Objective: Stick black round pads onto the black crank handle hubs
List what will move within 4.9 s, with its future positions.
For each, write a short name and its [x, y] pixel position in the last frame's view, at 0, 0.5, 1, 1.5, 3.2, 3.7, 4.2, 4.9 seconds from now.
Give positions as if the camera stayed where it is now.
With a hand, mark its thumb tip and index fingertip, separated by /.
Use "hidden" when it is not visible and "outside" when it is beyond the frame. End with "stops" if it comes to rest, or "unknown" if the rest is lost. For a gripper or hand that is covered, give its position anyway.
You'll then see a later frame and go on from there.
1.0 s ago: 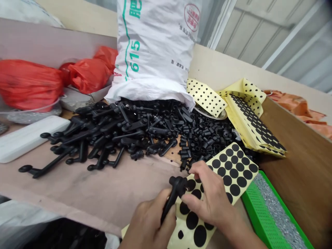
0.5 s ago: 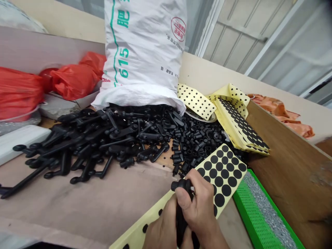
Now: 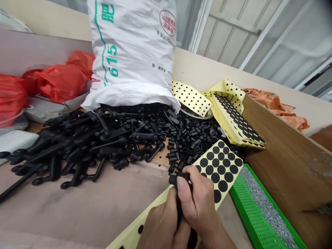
yellow sheet of black round pads: [189, 197] [189, 197] [189, 197] [189, 197] [189, 197] [176, 203] [174, 198] [174, 198]
black crank handle: [179, 197] [182, 200] [179, 208] [169, 215] [147, 207] hidden hidden hidden
left hand: [183, 213]/[185, 190] [186, 215]/[175, 170] [182, 223]/[180, 177] unknown
right hand: [182, 177]/[180, 180] [185, 176]/[183, 176] [174, 175]/[176, 186] [167, 189]/[175, 196] [164, 175]/[159, 202] [178, 210]/[173, 203] [176, 199]/[172, 203] [173, 196]/[170, 196]

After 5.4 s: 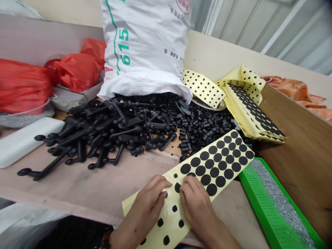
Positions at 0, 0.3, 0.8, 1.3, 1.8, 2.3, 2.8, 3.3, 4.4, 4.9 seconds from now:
black crank handle: hidden hidden hidden hidden hidden hidden [173, 167] [179, 183] [173, 184] [160, 200]
black round pad: [178, 187] [178, 187] [178, 187] [178, 187] [178, 187] [180, 190] [193, 178] [186, 181] [179, 183] [167, 199]
left hand: [163, 190]/[173, 189] [161, 193]/[174, 190] [162, 202]/[179, 189] [161, 199]/[178, 188] [157, 204]/[176, 198] [166, 144]/[171, 141] [170, 180]/[178, 160] [177, 194]/[188, 176] [180, 183]/[180, 182] [161, 206]/[163, 196]
right hand: [187, 190]/[182, 199] [188, 184]/[184, 193] [193, 182]/[187, 182] [188, 182]/[186, 186] [185, 192]/[183, 200] [187, 190]/[189, 196] [202, 177]/[203, 183] [194, 180]/[197, 186] [190, 179]/[186, 185] [187, 188]/[179, 185]

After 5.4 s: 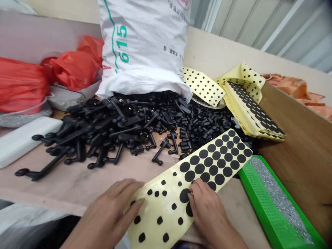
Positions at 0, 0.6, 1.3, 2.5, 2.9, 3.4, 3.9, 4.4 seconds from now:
yellow sheet of black round pads: [188, 185] [185, 186] [179, 186] [182, 179] [185, 171] [194, 173] stops
black crank handle: [160, 151] [160, 151] [160, 151] hidden [164, 152] [178, 185] stops
black round pad: [185, 196] [185, 196] [185, 202] [184, 205] [199, 186] [193, 183] [189, 184] [189, 184]
left hand: [146, 192]/[150, 182] [159, 168]/[162, 163] [158, 167]/[162, 163] [159, 152]/[165, 143] [161, 156]/[166, 152] [180, 195]/[184, 180] [180, 194]/[187, 176] [178, 195]/[187, 176]
right hand: [194, 193]/[190, 195] [193, 194]/[190, 198] [191, 201]/[189, 209] [193, 206]/[193, 213] [210, 187]/[211, 192] [203, 183]/[206, 187] [200, 184]/[204, 187] [199, 184]/[204, 188]

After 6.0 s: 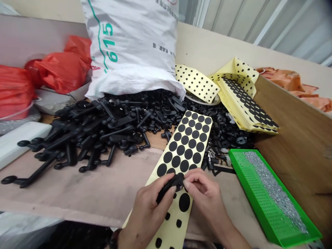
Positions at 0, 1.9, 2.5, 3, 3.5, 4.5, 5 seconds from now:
yellow sheet of black round pads: [176, 173] [180, 171] [180, 170] stops
black round pad: [184, 202] [184, 202] [184, 202] [184, 202] [184, 202] [173, 194] [180, 193]
left hand: [173, 188]/[174, 177] [156, 228]/[162, 208] [140, 193]/[146, 194] [140, 202]/[147, 189] [162, 207]/[171, 196] [170, 207]/[175, 197] [162, 158]/[165, 153]
right hand: [185, 182]/[186, 188] [233, 172]/[229, 164] [231, 186]/[226, 178] [178, 190]/[173, 194] [186, 189]/[180, 191] [182, 193]/[181, 202] unknown

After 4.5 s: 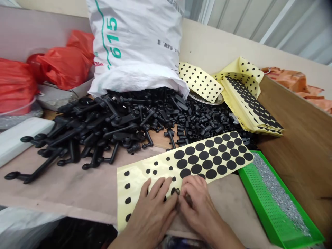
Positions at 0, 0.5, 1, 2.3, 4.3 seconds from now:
black crank handle: [171, 139] [171, 139] [166, 133] [179, 186] hidden
black round pad: [178, 193] [190, 192] [204, 192] [199, 183] hidden
left hand: [173, 205]/[177, 195] [166, 156]/[169, 151] [172, 134]/[173, 131] [183, 187]/[191, 178] [124, 209]/[129, 199]

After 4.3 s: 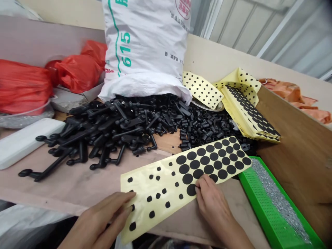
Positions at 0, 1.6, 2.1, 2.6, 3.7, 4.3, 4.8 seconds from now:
black crank handle: hidden hidden hidden [174, 167] [176, 188] [176, 187] [179, 189]
black round pad: [191, 190] hidden hidden [201, 181] [184, 185] [184, 182] [188, 186]
left hand: [131, 209]/[135, 201] [134, 163]/[140, 155] [162, 145]/[161, 138] [169, 181]/[175, 166] [178, 196]/[188, 182] [178, 193]/[187, 179] [179, 198]/[191, 182]

